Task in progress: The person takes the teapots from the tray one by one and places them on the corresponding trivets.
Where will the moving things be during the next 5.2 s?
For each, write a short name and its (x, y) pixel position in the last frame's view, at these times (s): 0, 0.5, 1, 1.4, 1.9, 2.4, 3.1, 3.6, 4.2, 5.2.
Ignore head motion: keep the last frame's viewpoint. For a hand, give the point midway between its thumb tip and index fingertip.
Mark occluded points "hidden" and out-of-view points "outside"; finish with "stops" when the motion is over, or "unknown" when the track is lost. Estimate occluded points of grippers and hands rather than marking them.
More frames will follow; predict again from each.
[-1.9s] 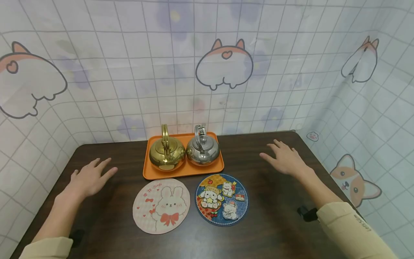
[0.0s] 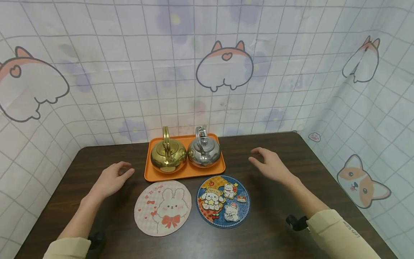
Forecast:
left hand: (136, 166) (142, 166) (147, 164) (150, 165) stops
right hand: (248, 154) (241, 155) (232, 155) (224, 155) (214, 156) (201, 157) (186, 158) (179, 155) (171, 149) (166, 148)

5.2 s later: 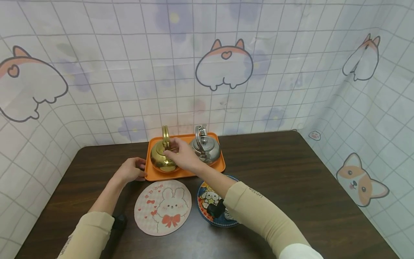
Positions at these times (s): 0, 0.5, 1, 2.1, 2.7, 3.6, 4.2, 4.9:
gold teapot: (168, 154) (168, 155) (167, 156) (167, 156) (163, 158) (162, 163) stops
right hand: (166, 147) (167, 146) (166, 147) (165, 148) (162, 150) (161, 154) stops

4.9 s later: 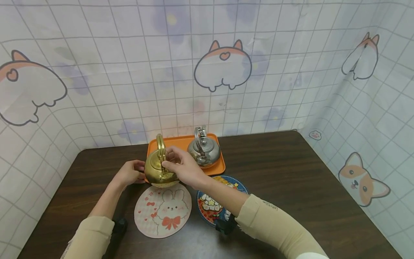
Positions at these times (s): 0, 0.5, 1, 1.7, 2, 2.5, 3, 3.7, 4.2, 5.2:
gold teapot: (162, 168) (161, 170) (161, 172) (161, 175) (160, 176) (160, 177) (159, 179) (159, 182) (161, 183) (162, 192)
right hand: (163, 159) (162, 161) (162, 163) (162, 166) (161, 166) (161, 168) (160, 170) (160, 174) (161, 177) (160, 187)

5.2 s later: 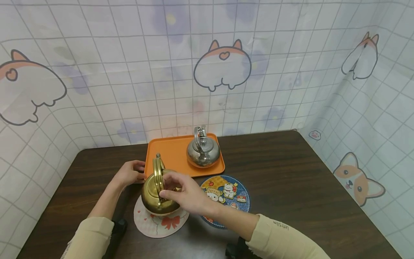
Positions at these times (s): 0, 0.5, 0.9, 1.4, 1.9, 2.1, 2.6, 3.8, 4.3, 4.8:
right hand: (160, 186) (158, 193) (160, 194) (167, 191) (188, 172) (196, 162) (204, 144) stops

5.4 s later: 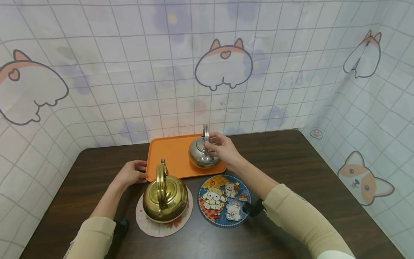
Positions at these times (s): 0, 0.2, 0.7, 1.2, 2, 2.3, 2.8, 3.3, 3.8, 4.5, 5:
silver teapot: (206, 151) (206, 152) (209, 153) (209, 155) (210, 160) (212, 160) (216, 163) (220, 168) (222, 172) (225, 179) (224, 182)
right hand: (205, 141) (205, 141) (208, 143) (209, 146) (211, 151) (213, 152) (219, 155) (223, 160) (224, 164) (226, 170) (225, 176)

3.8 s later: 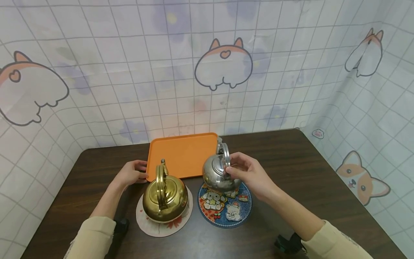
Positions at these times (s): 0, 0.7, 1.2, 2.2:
silver teapot: (222, 172) (225, 179) (224, 183) (226, 191)
right hand: (224, 164) (226, 170) (225, 176) (226, 186)

